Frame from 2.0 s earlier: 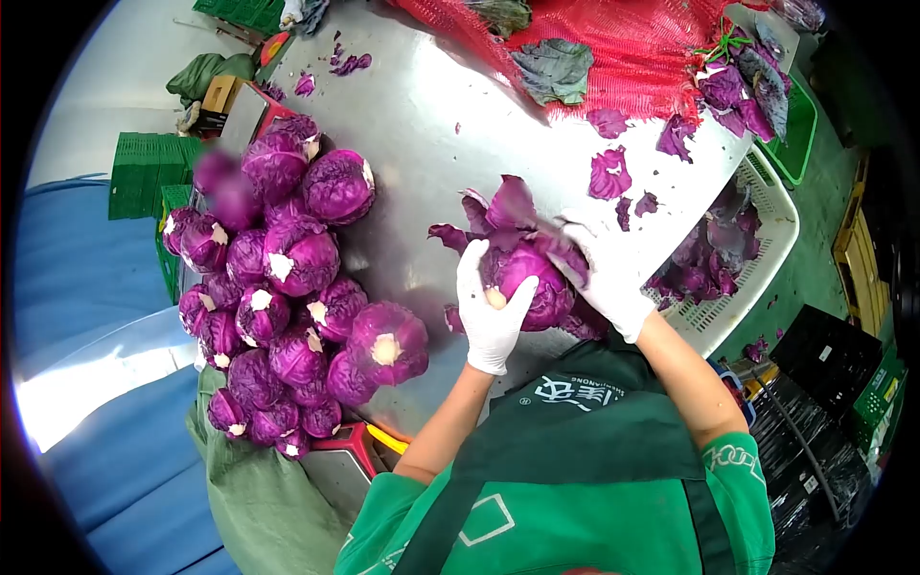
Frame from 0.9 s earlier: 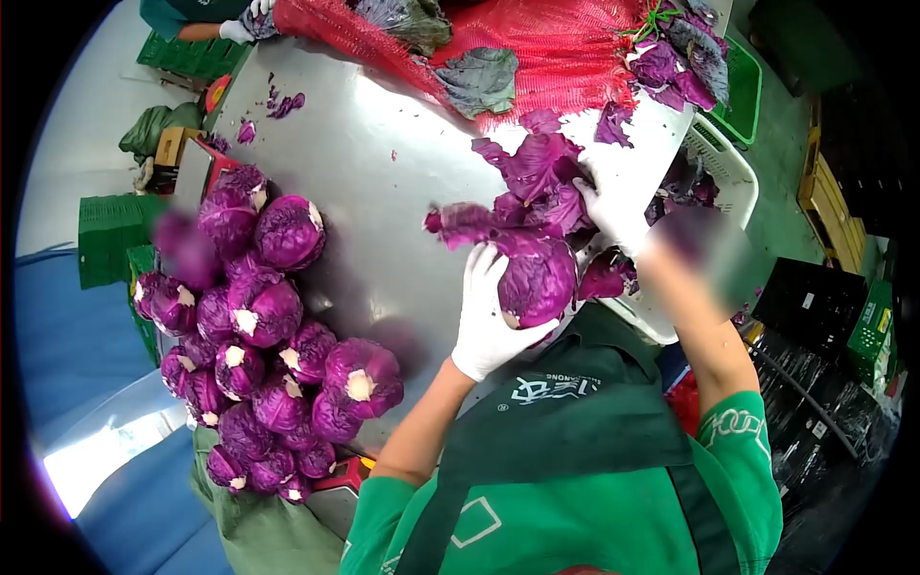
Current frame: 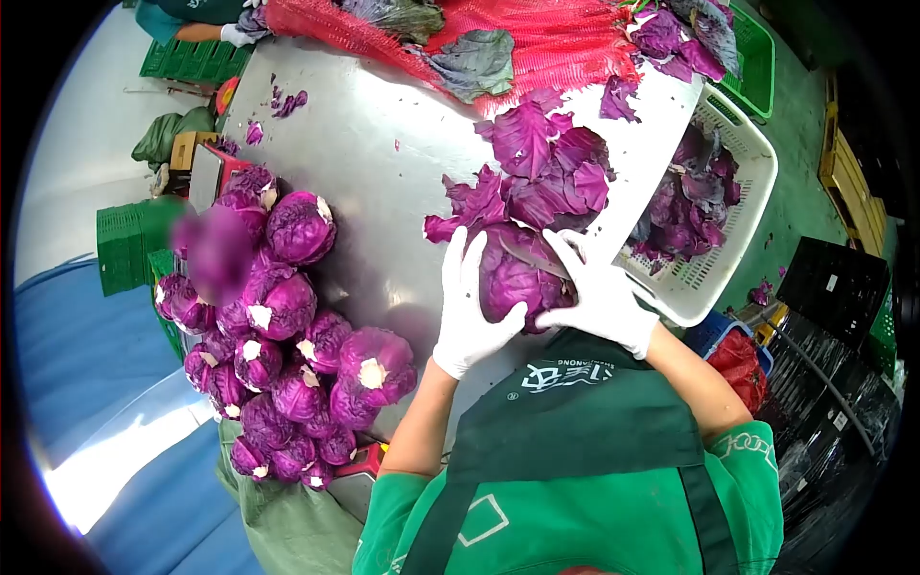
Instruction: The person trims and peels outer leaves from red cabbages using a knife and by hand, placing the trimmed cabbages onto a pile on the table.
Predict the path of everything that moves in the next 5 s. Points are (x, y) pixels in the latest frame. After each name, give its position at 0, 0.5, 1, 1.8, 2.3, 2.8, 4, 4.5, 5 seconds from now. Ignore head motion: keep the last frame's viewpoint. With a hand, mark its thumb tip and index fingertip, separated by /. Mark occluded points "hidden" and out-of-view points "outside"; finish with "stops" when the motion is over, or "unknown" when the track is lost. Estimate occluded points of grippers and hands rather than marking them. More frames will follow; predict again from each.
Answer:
red cabbage: (522, 276) (513, 268) (503, 287) (464, 289) (438, 299) (349, 319) (505, 279) (519, 254) (522, 251)
curved knife with wooden handle: (543, 264) (523, 231) (502, 200) (530, 204) (521, 211) hidden (550, 237) (541, 262) (528, 227)
left hand: (519, 303)/(480, 234) (528, 304)/(482, 228) (520, 320)/(479, 256) (477, 308)/(463, 261) (486, 338)/(411, 275) (313, 357)/(335, 307) (511, 316)/(477, 284) (544, 289)/(478, 229) (550, 277)/(506, 224)
right hand: (537, 315)/(549, 232) (591, 211)/(596, 212) (512, 224)/(523, 210) (509, 249)/(512, 248) (497, 250)/(490, 232) (545, 184)/(545, 175) (532, 265)/(532, 241) (559, 279)/(558, 234) (551, 241)/(538, 203)

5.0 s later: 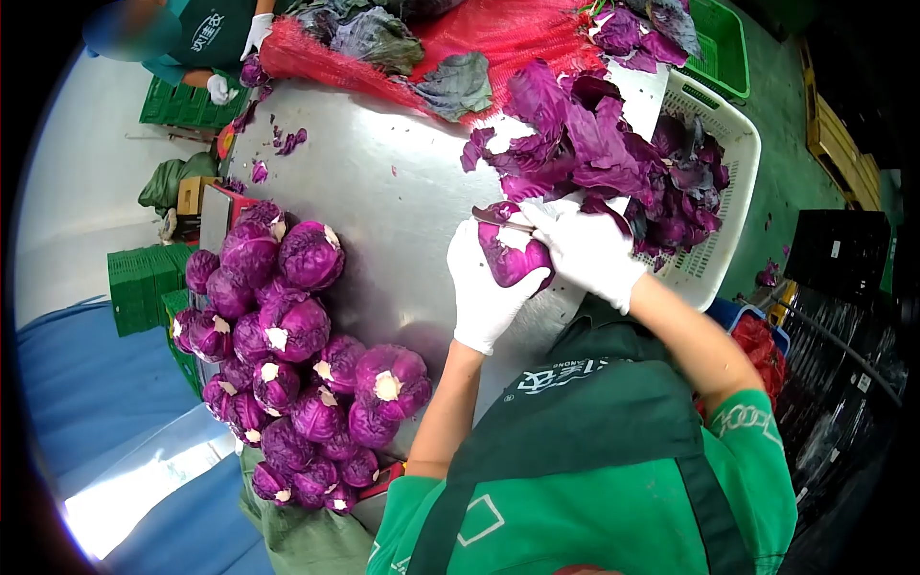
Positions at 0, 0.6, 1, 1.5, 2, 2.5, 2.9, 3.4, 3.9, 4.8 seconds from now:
red cabbage: (515, 249) (486, 292) (502, 277) (512, 274) (487, 320) (477, 329) (494, 314) (480, 311) (490, 314) (372, 355)
curved knife with wooden handle: (517, 227) (542, 181) (498, 283) (494, 231) (517, 259) (536, 283) (554, 247) (495, 303) (546, 169) (451, 207)
left hand: (543, 269)/(496, 224) (507, 329)/(439, 293) (533, 308)/(452, 263) (540, 303)/(465, 256) (496, 336)/(437, 318) (465, 340)/(433, 309) (455, 319)/(460, 302) (439, 305)/(457, 289) (453, 319)/(458, 302) (353, 369)/(340, 345)
right hand: (540, 237)/(524, 203) (541, 195)/(539, 169) (521, 289)/(506, 242) (511, 274)/(518, 217) (504, 321)/(504, 264) (535, 320)/(525, 297) (535, 278)/(531, 255) (504, 324)/(479, 291) (505, 176)/(517, 147) (350, 370)/(338, 369)

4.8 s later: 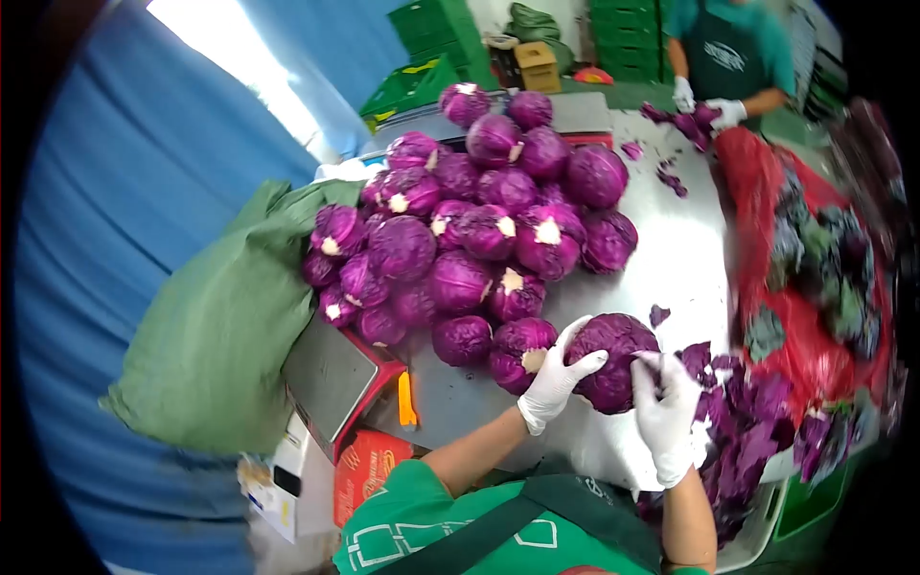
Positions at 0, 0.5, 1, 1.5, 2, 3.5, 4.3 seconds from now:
red cabbage: (611, 362) (441, 159) (461, 172) (452, 170) stops
curved knife with wooden handle: (714, 381) (691, 351) (729, 414) (753, 522) (803, 474) (764, 404) hidden
red cabbage with dark outer leaves: (783, 256) (783, 256) (783, 256) (783, 256) (781, 286) (729, 409) (711, 427)
pile of purple cabbage leaves: (733, 420) (733, 420) (743, 435) (734, 499) (724, 515) stops
left hand: (601, 351)/(594, 321) (464, 159)/(414, 139) (474, 151)/(436, 126) (785, 285)/(795, 261) (775, 326)/(784, 290) (717, 420)/(744, 373) (681, 461)/(729, 394)
right hand: (638, 367)/(637, 357) (666, 353)/(685, 322) (718, 404)/(737, 392) (753, 512)/(769, 509) (800, 459)/(820, 454) (748, 421)/(768, 389) (713, 439)/(725, 439)

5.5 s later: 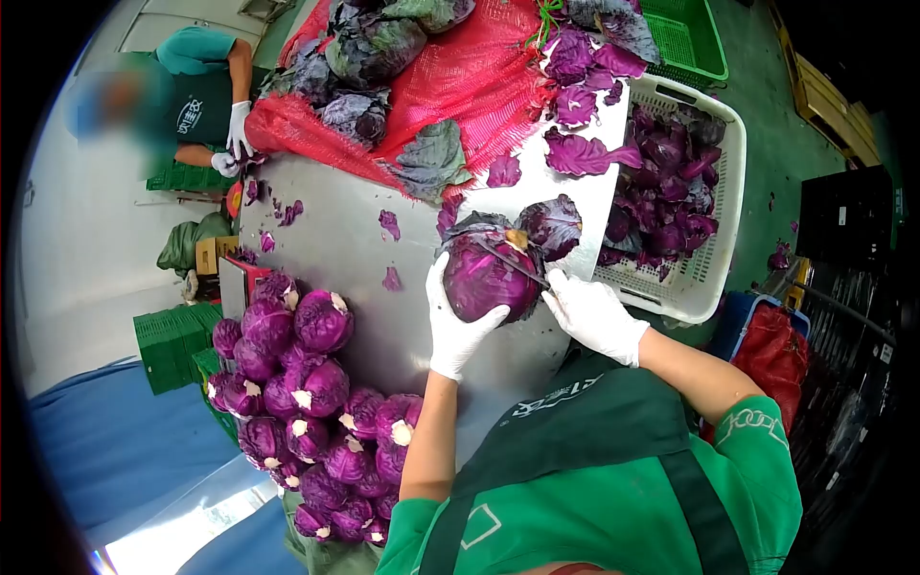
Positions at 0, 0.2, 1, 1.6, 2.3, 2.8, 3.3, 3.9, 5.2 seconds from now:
curved knife with wooden handle: (525, 272) (529, 270) (517, 256) (509, 247) (556, 230) (721, 297) hidden (793, 159) (644, 138)
red cabbage with dark outer leaves: (492, 273) (486, 271) (445, 259) (453, 325) (494, 308) (697, 272) hidden hidden hidden
dark outer leaves with cut stem: hidden hidden hidden (495, 202) (495, 202) (495, 202) (495, 202) (495, 202) (652, 128)
left hand: (507, 309)/(445, 254) (511, 311)/(447, 256) (453, 287)/(423, 237) (464, 337)/(421, 298) (442, 299)/(464, 272) (661, 227)/(683, 218) unknown
right hand: (545, 296)/(557, 286) (550, 293)/(558, 280) (531, 252)/(537, 229) (519, 274)/(520, 241) (539, 277)/(538, 236) (737, 257)/(708, 246) unknown

